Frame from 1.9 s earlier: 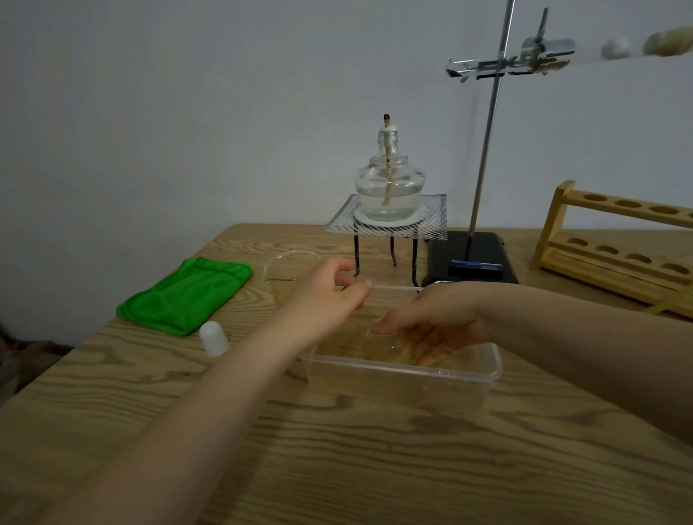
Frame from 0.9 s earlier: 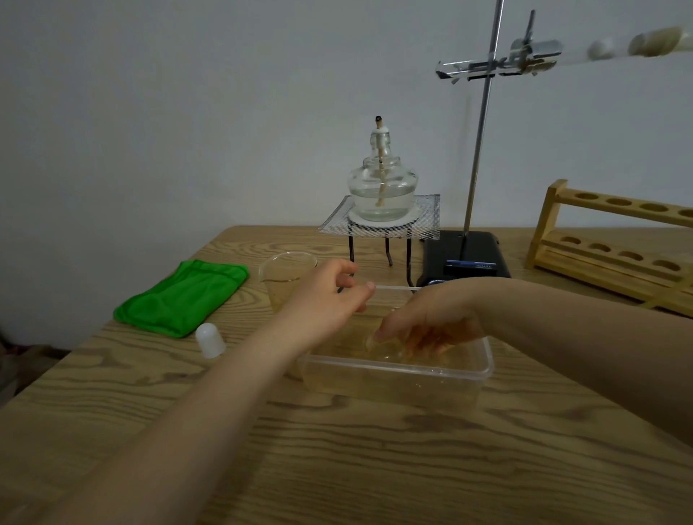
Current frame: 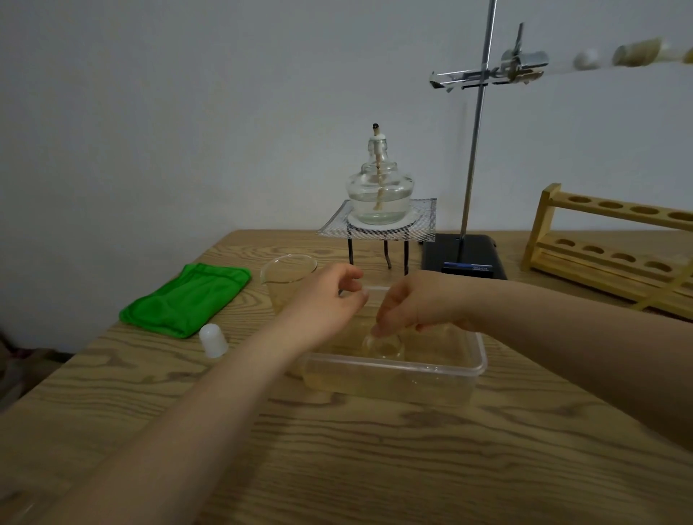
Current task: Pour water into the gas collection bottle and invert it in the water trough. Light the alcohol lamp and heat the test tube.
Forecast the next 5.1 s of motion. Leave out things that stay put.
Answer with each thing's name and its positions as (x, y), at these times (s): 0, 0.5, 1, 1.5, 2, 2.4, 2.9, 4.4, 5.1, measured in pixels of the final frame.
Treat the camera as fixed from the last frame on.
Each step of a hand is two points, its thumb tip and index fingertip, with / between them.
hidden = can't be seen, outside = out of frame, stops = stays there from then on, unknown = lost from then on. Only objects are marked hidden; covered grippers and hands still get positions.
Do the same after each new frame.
blue lighter: (468, 267) (468, 267) (468, 267) (468, 267) hidden hidden hidden hidden (477, 201)
left hand: (369, 289)/(366, 272) (377, 301)/(375, 294) (401, 297)/(399, 293) (414, 285)/(422, 280) (443, 273)/(452, 262) (448, 247)/(441, 244) (427, 265)/(430, 261) (401, 233)/(414, 231) (391, 198)/(399, 187)
right hand: (366, 332)/(372, 319) (404, 315)/(405, 305) (396, 326)/(394, 322) (415, 321)/(391, 319) (465, 281)/(445, 276) (447, 268)/(467, 255) (421, 278)/(404, 273) (462, 271)/(460, 261) (479, 208)/(471, 205)

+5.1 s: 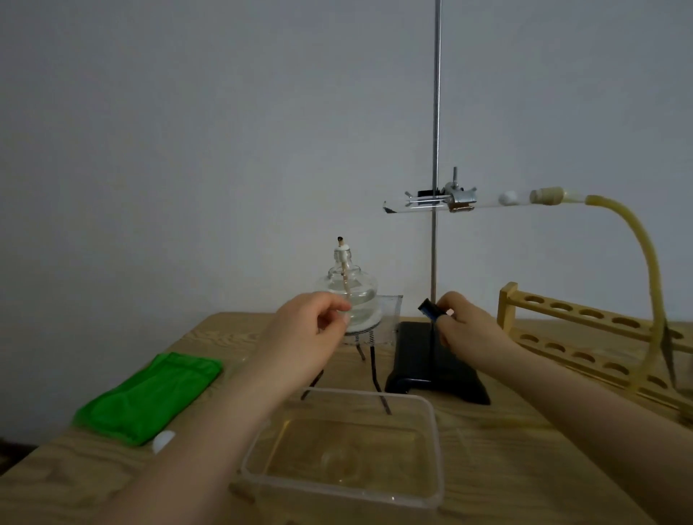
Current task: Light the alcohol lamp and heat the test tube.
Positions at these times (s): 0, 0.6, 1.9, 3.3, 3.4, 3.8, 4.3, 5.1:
blue lighter: (432, 311) (404, 278) (367, 259) (361, 260) (362, 258) (359, 256) (362, 257) (386, 271)
left hand: (348, 312)/(356, 301) (361, 285)/(326, 248) (366, 295)/(328, 266) (367, 294)/(328, 266) (367, 294)/(329, 268) (366, 294)/(329, 266) (366, 293)/(329, 267) (367, 292)/(334, 269)
right hand: (436, 314)/(430, 310) (384, 251)/(388, 287) (362, 247)/(362, 267) (359, 249)/(357, 268) (359, 247)/(357, 268) (356, 248)/(355, 267) (359, 248)/(357, 267) (377, 252)/(376, 281)

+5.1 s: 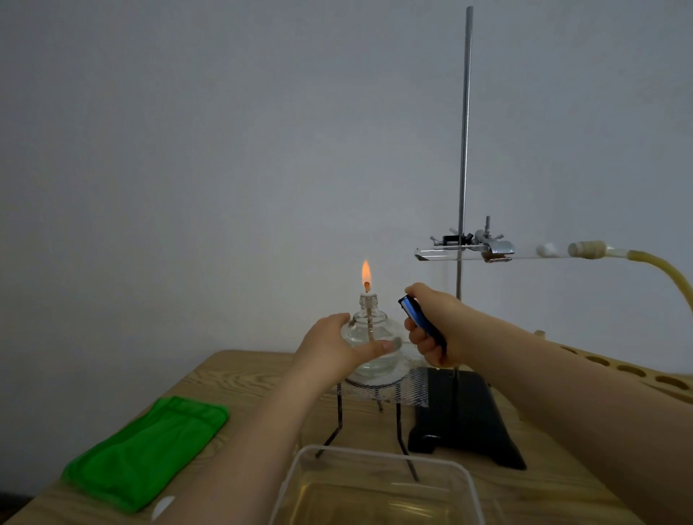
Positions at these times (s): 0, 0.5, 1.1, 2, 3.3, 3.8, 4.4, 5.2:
blue lighter: (421, 320) (466, 362) (459, 407) hidden (469, 422) stops
glass alcohol lamp: (371, 340) (371, 340) (372, 343) (372, 343) (389, 344) (420, 343) (429, 343) (384, 343)
square wire gauze with white center: (376, 377) (376, 377) (376, 377) (376, 377) (389, 377) (417, 378) (424, 378) (382, 379)
black metal tripod: (371, 410) (371, 410) (371, 410) (371, 410) (385, 412) (410, 415) (415, 415) (377, 417)
left hand: (397, 340)/(357, 311) (394, 371)/(361, 335) (390, 408)/(378, 363) (353, 324)/(337, 348) (376, 327)/(373, 358) (407, 323)/(401, 356) (418, 319)/(397, 353) (370, 326)/(360, 360)
right hand: (405, 296)/(406, 328) (460, 358)/(455, 367) (461, 415)/(454, 400) (425, 347)/(426, 379) (406, 330)/(400, 356) (436, 332)/(435, 358) (445, 332)/(440, 360) (398, 333)/(398, 356)

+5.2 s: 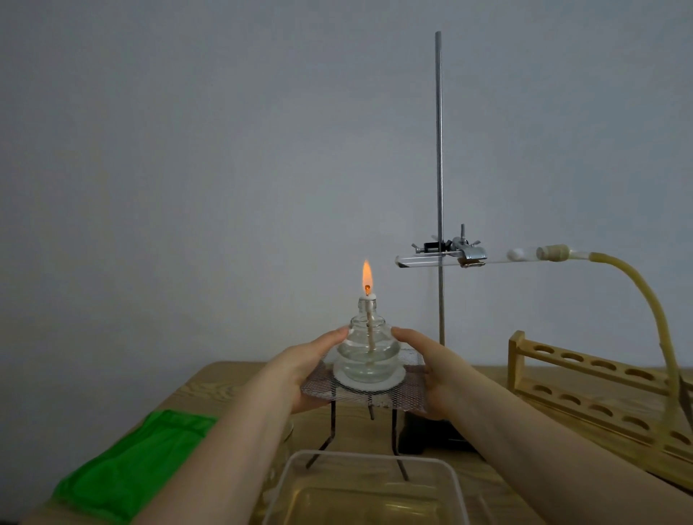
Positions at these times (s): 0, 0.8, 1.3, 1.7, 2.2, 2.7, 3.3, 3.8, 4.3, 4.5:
glass alcohol lamp: (369, 347) (426, 347) (389, 345) (367, 344) (372, 349) (381, 352) (385, 353) stops
square wire gauze with white center: (368, 382) (421, 382) (386, 378) (366, 377) (371, 382) (381, 385) (387, 384) stops
black metal tripod: (365, 419) (411, 416) (379, 414) (360, 413) (367, 417) (377, 419) (385, 420) stops
left hand: (356, 331)/(348, 365) (418, 314)/(393, 348) (381, 319)/(358, 353) (357, 327)/(347, 361) (359, 332)/(355, 365) (368, 334)/(360, 366) (370, 335)/(368, 367) (371, 335)/(371, 369) (374, 332)/(356, 365) (372, 336)/(355, 361)
right hand: (382, 337)/(384, 360) (440, 336)/(430, 367) (402, 335)/(397, 361) (381, 334)/(378, 362) (385, 337)/(382, 363) (394, 340)/(389, 365) (401, 339)/(394, 364) (403, 340)/(401, 361) (406, 345)/(407, 364) (406, 348)/(407, 368)

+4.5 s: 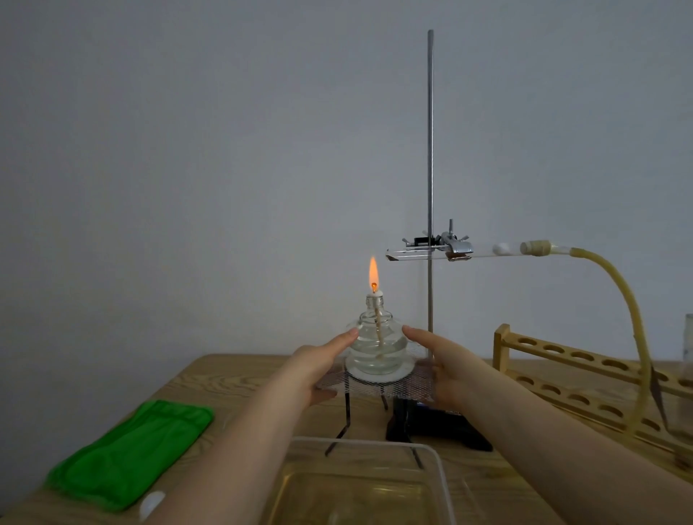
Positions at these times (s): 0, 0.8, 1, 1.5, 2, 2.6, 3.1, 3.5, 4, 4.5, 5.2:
yellow rubber delivery hose with glass tip: (645, 365) (645, 365) (645, 365) (645, 365) (645, 365) (645, 365) (646, 372) (642, 370) (661, 378) (632, 375) (615, 372)
left hand: (363, 327)/(346, 352) (365, 325)/(347, 352) (355, 333)/(331, 351) (359, 355)/(314, 343) (377, 425)/(374, 427) (388, 470)/(389, 472) (384, 500)/(375, 484) (376, 516)/(371, 488) outside/(369, 502) outside/(364, 497) outside/(362, 500)
right hand: (395, 338)/(396, 358) (393, 337)/(395, 354) (400, 339)/(405, 356) (426, 357)/(444, 371) (487, 445)/(483, 441) (492, 479)/(470, 458) (476, 475)/(470, 466) (486, 442)/(478, 441) (446, 436)/(438, 436) (396, 468)/(383, 465) (383, 493)/(373, 489)

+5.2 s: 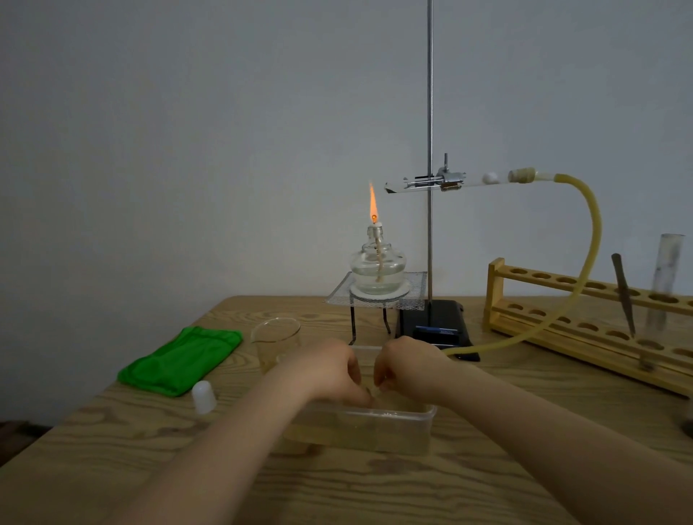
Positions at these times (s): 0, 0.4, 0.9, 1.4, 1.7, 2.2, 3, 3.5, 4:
yellow rubber delivery hose with glass tip: (581, 280) (582, 280) (583, 278) (581, 277) (578, 278) (564, 275) (555, 271) stops
left hand: (372, 400)/(362, 383) (373, 399)/(362, 383) (373, 401)/(359, 384) (370, 398)/(357, 381) (371, 396)/(358, 379) (367, 399)/(355, 383) (370, 402)/(355, 387) (371, 377)/(361, 377) (364, 368)/(363, 372)
right hand: (380, 382)/(373, 381) (381, 382)/(371, 382) (379, 386)/(369, 386) (380, 385)/(371, 386) (379, 388)/(369, 391) (374, 387)/(363, 392) (370, 389)/(362, 394) (371, 384)/(362, 386) (374, 382)/(362, 384)

